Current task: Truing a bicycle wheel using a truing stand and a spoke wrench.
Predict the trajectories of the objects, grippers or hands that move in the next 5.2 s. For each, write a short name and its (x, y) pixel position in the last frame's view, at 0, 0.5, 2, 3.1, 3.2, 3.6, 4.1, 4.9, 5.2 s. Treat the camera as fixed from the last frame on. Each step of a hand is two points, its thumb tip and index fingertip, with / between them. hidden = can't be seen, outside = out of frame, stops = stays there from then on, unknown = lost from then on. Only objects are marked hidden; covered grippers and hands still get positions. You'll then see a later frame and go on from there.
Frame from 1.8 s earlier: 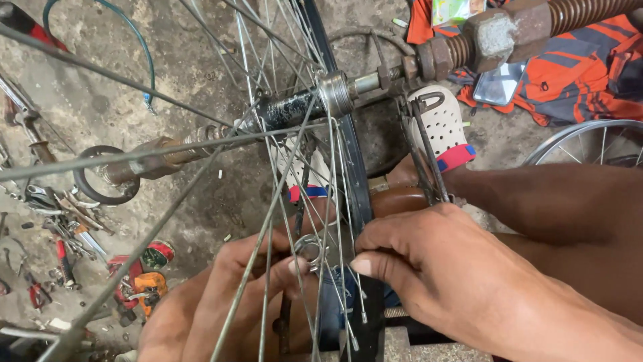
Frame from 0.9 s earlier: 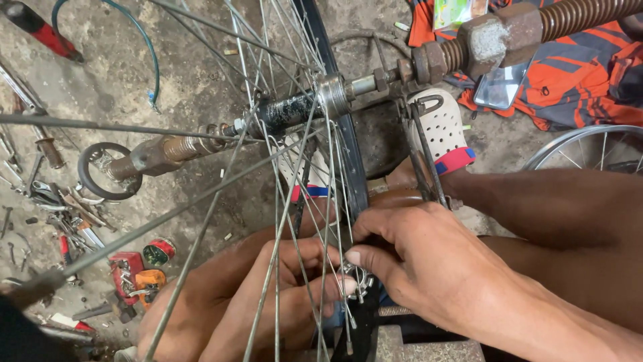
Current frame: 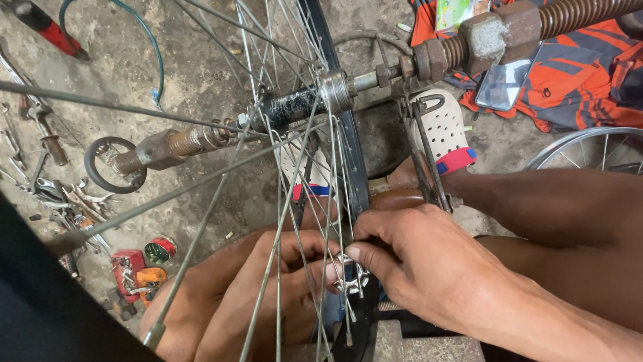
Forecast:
round silver spoke wrench: (350, 275) (356, 276) (353, 272) (353, 273) (354, 273) (362, 279) (357, 269) (308, 240) (311, 238)
left hand: (334, 272)/(339, 266) (337, 280)/(337, 272) (329, 296)/(331, 265) (342, 291)/(349, 276) (346, 294)/(352, 281) (350, 303)/(353, 284) (349, 287)/(345, 249) (298, 254)/(307, 237) (305, 251)/(315, 241)
right hand: (355, 255)/(363, 252) (370, 271)/(350, 251) (350, 280)/(361, 259) (351, 274)/(371, 261) (351, 276)/(378, 262) (370, 287)/(358, 268) (386, 258)/(372, 256) (350, 252)/(346, 252) (361, 235)/(333, 220)

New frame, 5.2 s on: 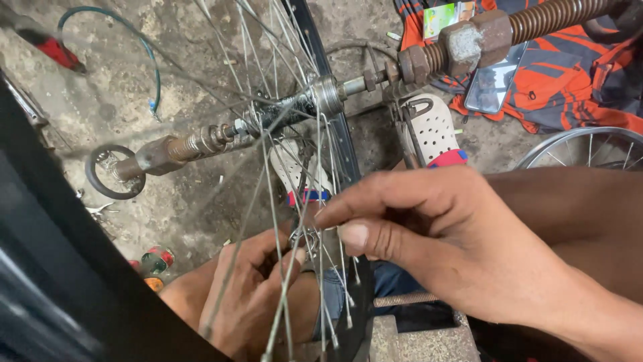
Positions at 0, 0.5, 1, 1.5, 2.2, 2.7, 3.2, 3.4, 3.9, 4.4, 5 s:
round silver spoke wrench: (304, 242) (302, 240) (304, 238) (307, 240) (349, 279) (346, 269) (352, 266) (350, 268) (350, 268) (352, 278) (353, 272)
left hand: (299, 255)/(309, 245) (298, 253)/(294, 255) (289, 254)/(283, 229) (302, 254)/(303, 257) (317, 286)/(324, 266) (293, 309)/(323, 263) (284, 294)/(301, 254) (328, 306)/(344, 280) (341, 286)/(339, 281) (338, 296)/(334, 282) (337, 286)/(335, 284)
right hand: (349, 236)/(322, 223) (347, 255)/(362, 260) (362, 215)/(361, 231) (337, 233)/(352, 235) (349, 271)/(356, 254) (363, 262)/(356, 249) (358, 265)/(354, 249) (351, 270)/(357, 249) (340, 266)/(368, 250) (345, 266)/(371, 252) (336, 263)/(374, 254)

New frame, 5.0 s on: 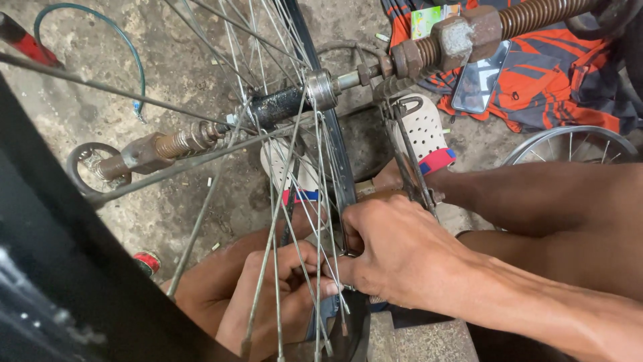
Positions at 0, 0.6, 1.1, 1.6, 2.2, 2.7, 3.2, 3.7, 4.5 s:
left hand: (332, 288)/(330, 287) (336, 274)/(328, 225) (337, 285)/(338, 284) (303, 275)/(294, 227) (337, 309)/(348, 305) (336, 287)/(334, 268) (327, 293)/(318, 267) (346, 289)/(341, 290) (330, 292)/(323, 264)
right hand: (331, 265)/(369, 256) (338, 263)/(356, 226) (361, 284)/(354, 261) (357, 276)/(365, 273) (344, 283)/(359, 271) (346, 283)/(347, 259) (344, 281)/(353, 258) (344, 281)/(355, 260) (347, 276)/(362, 259)

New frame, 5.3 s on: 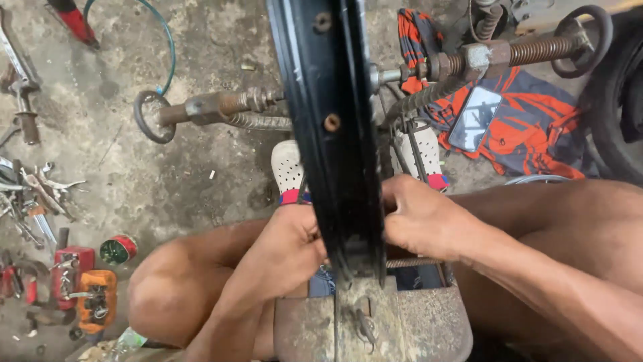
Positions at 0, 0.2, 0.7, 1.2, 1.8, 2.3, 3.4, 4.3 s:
black-rimmed spoked bicycle wheel: (332, 90) (352, 85) (351, 104) (347, 101) (347, 99) (347, 101) (357, 97) (350, 94)
left hand: (354, 242)/(358, 239) (345, 242)/(352, 239) (334, 218)/(338, 212) (338, 219)/(343, 214) (348, 231)/(354, 230) (336, 237)/(342, 216) (349, 231)/(350, 234) (352, 237)/(361, 245)
right hand: (370, 234)/(368, 232) (357, 241)/(360, 221) (356, 244)/(372, 229) (361, 232)/(363, 220) (383, 226)/(374, 217) (383, 227)/(374, 234) (351, 234)/(363, 225) (394, 229)/(385, 225)

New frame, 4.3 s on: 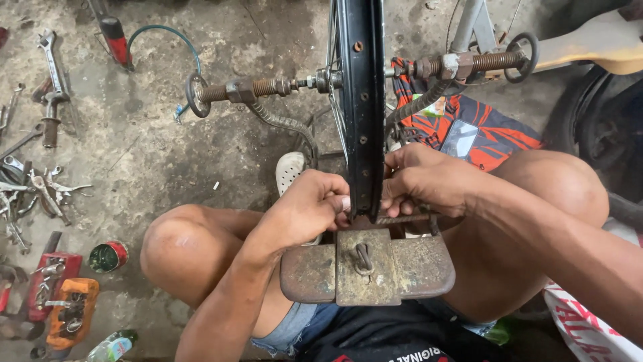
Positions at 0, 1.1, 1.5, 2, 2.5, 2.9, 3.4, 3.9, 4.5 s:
black-rimmed spoked bicycle wheel: (357, 79) (338, 87) (338, 89) (339, 88) (339, 101) (328, 110) (334, 107) (329, 110) (328, 110)
left hand: (349, 201)/(356, 208) (334, 241)/(349, 231) (334, 242)/(346, 233) (337, 235)/(355, 236) (329, 244)/(330, 253) (325, 245)/(330, 254) (343, 237)/(345, 228) (338, 248)/(345, 232) (341, 242)/(342, 237)
right hand: (384, 195)/(377, 191) (369, 207)/(368, 211) (372, 210)/(370, 214) (361, 213)/(366, 225) (356, 217)/(363, 220) (347, 223)/(364, 223) (363, 215)/(355, 211) (350, 213)/(360, 215) (345, 210)/(370, 207)

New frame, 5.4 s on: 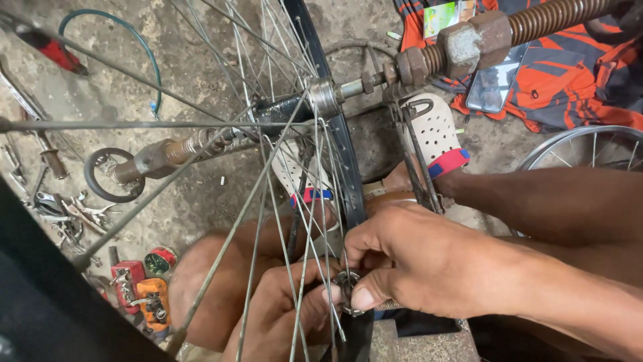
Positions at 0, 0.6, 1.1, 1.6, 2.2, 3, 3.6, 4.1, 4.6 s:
round silver spoke wrench: (351, 293) (350, 288) (355, 293) (355, 298) (355, 290) (351, 289) (357, 281) (353, 277) (346, 275)
left hand: (335, 301)/(356, 283) (340, 279)/(352, 270) (341, 281)/(347, 269) (339, 287)/(352, 274) (354, 299)/(351, 278) (349, 311)/(350, 295) (349, 297)/(349, 278) (353, 291)/(343, 279) (345, 292)/(343, 254)
right hand: (356, 303)/(360, 282) (357, 286)/(367, 277) (362, 293)/(365, 277) (366, 286)/(383, 279) (373, 273)/(372, 267) (351, 265)/(367, 270) (337, 260)/(343, 250) (344, 257)/(347, 248) (353, 270)/(345, 252)

